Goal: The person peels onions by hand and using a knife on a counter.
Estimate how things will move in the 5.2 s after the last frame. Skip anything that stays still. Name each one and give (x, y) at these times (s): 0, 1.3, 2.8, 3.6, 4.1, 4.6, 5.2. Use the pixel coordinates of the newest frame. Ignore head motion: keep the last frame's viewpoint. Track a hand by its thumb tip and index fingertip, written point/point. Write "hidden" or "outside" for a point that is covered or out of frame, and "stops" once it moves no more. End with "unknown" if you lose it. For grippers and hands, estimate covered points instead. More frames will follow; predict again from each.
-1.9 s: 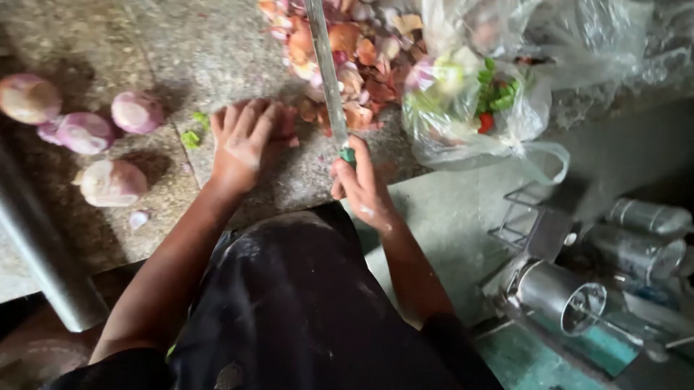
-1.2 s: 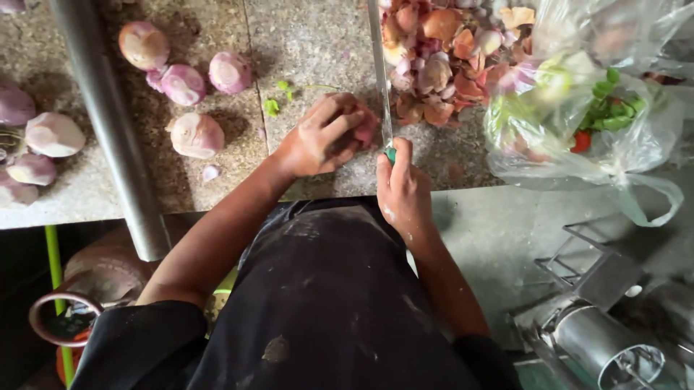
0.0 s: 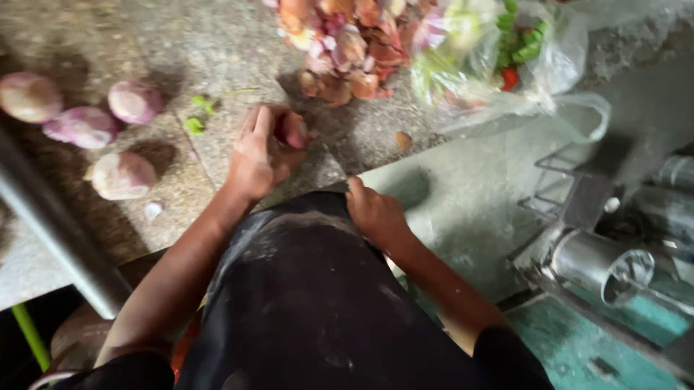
long knife with green handle: (332, 157) (318, 142) (308, 22) (281, 37) (236, 10) (272, 63) (299, 10)
small red onion: (291, 130) (278, 120) (233, 126) (208, 116) (203, 109) (187, 92) (197, 110)
left hand: (301, 152)/(288, 108) (293, 131)/(269, 103) (240, 147)/(223, 116) (222, 137)/(178, 118) (223, 132)/(179, 111) (199, 113)/(156, 79) (214, 132)/(162, 112)
right hand: (348, 197)/(352, 182) (340, 203)/(347, 188) (351, 107)/(346, 80) (308, 100)/(297, 71) (305, 94)/(293, 68) (312, 122)/(304, 101) (331, 91)/(322, 81)

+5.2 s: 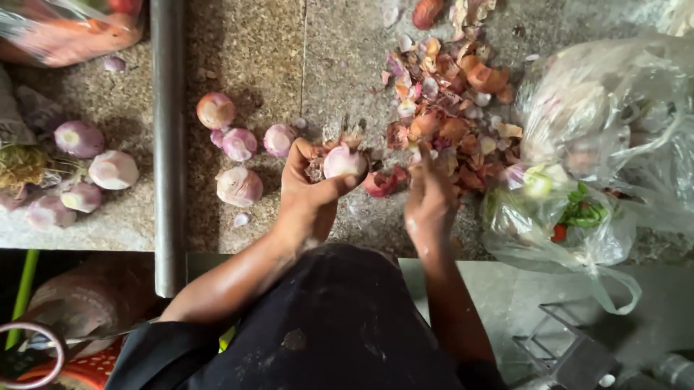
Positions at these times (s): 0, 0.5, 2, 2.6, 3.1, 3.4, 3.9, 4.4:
long knife with green handle: (416, 119) (381, 131) (337, 142) (401, 123) (399, 140) (449, 111) (419, 110) (437, 100)
small red onion: (344, 164) (343, 156) (341, 164) (344, 164) (347, 158) (366, 191) (370, 177) (349, 172)
left hand: (349, 181)/(318, 156) (345, 169)/(331, 146) (350, 179)/(323, 154) (344, 187)/(322, 154) (349, 176)/(329, 141) (362, 216)/(357, 145) (357, 195)/(365, 155) (342, 187)/(351, 155)
right hand: (416, 177)/(413, 168) (395, 180)/(399, 158) (396, 202)/(393, 194) (413, 183)/(417, 162) (412, 199)/(416, 172) (398, 194)/(433, 155) (381, 194)/(397, 171) (421, 172)/(451, 144)

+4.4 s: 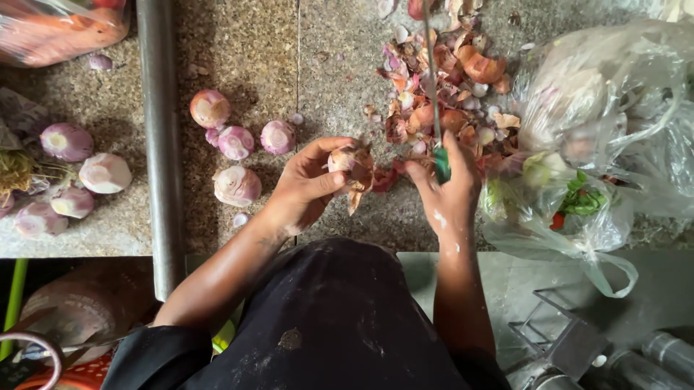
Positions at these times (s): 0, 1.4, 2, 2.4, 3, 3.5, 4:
long knife with green handle: (434, 87) (411, 98) (422, 97) (438, 108) (421, 108) (413, 133) (337, 161)
small red onion: (346, 163) (360, 167) (357, 168) (345, 157) (343, 162) (349, 175) (350, 169)
left hand: (340, 179)/(347, 145) (359, 181)/(348, 155) (360, 181)/(359, 153) (347, 167)/(338, 147) (343, 181)/(336, 146) (353, 192)/(356, 172) (350, 187)/(356, 179)
right hand: (419, 161)/(448, 133) (373, 195)/(404, 151) (370, 190)/(393, 162) (406, 184)/(412, 177) (426, 175)/(433, 154) (414, 184)/(418, 161) (394, 211)/(395, 185)

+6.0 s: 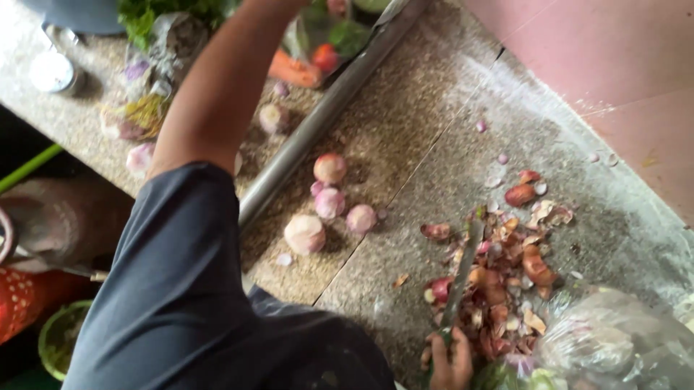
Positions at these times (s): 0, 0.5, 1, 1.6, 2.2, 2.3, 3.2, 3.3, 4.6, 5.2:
long knife with green handle: (460, 282) (427, 304) (463, 293) (497, 269) (443, 310) (438, 311) (482, 286) (486, 281) (431, 309) (468, 304)
orange-skinned red onion: hidden hidden hidden (462, 280) (461, 273) (455, 272) (458, 273) (456, 275) (443, 265) (455, 281)
right hand: (438, 339)/(444, 326) (427, 357)/(429, 345) (441, 341)/(448, 329) (464, 313)/(475, 309) (423, 350)/(434, 343) (417, 358)/(427, 353) (448, 341)/(461, 336) (451, 337)/(462, 332) (413, 355)/(422, 353) (461, 348)/(479, 333)

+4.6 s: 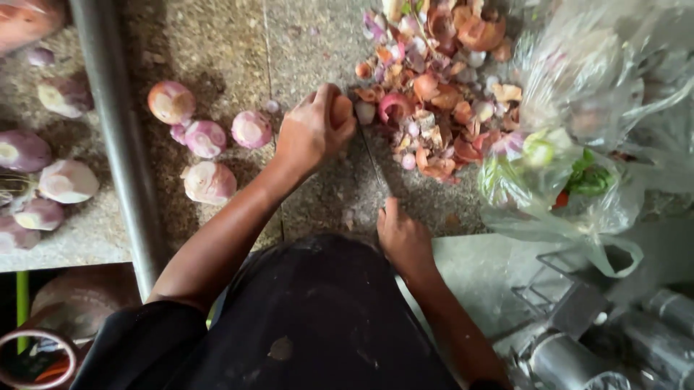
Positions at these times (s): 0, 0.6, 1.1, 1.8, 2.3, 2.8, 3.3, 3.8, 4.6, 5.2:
long knife with green handle: (374, 160) (367, 138) (394, 136) (381, 123) (386, 112) (383, 106) (388, 105) (399, 67) (373, 107) (341, 79)
orange-skinned red onion: (339, 110) (332, 124) (339, 139) (335, 155) (330, 153) (332, 150) (331, 147) (323, 144) (328, 147) (330, 122)
left hand: (353, 122)/(337, 92) (334, 138)/(324, 110) (345, 154)/(330, 124) (339, 168)/(318, 139) (337, 169)/(311, 139) (337, 165)/(316, 133) (342, 163)/(315, 132) (327, 163)/(293, 120) (339, 169)/(305, 134) (333, 140)/(311, 100)
right hand: (380, 213)/(389, 205) (388, 187)/(393, 160) (402, 187)/(403, 168) (396, 173)/(395, 159) (398, 166)/(402, 141) (390, 163)/(398, 138) (395, 159)/(401, 132) (405, 158)/(414, 134) (399, 163)/(401, 139) (381, 171)/(388, 145)

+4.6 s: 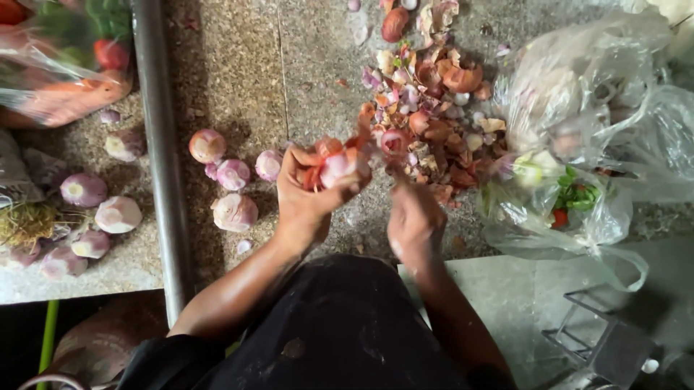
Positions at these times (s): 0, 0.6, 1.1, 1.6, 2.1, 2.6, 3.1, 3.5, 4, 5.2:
long knife with green handle: (377, 141) (350, 120) (337, 131) (376, 127) (386, 141) (398, 127) (413, 109) (460, 75) (462, 89) (486, 99)
orange-skinned red onion: (340, 168) (342, 152) (337, 156) (338, 151) (338, 155) (436, 205) (400, 186) (426, 147) (422, 166) (400, 176)
left hand: (350, 185)/(322, 158) (344, 165)/(326, 136) (343, 171)/(325, 139) (340, 165)/(319, 142) (335, 163)/(329, 147) (433, 213)/(421, 189) (354, 152)/(343, 146) (385, 170)/(388, 121) (398, 181)/(397, 154) (404, 201)/(404, 146)
right hand: (402, 186)/(402, 165) (387, 193)/(391, 170) (384, 197)/(388, 174) (394, 188)/(397, 164) (393, 196)/(397, 178) (432, 175)/(433, 163) (433, 159)/(428, 144) (448, 154)/(438, 139) (441, 176)/(441, 133) (420, 188)/(458, 140)

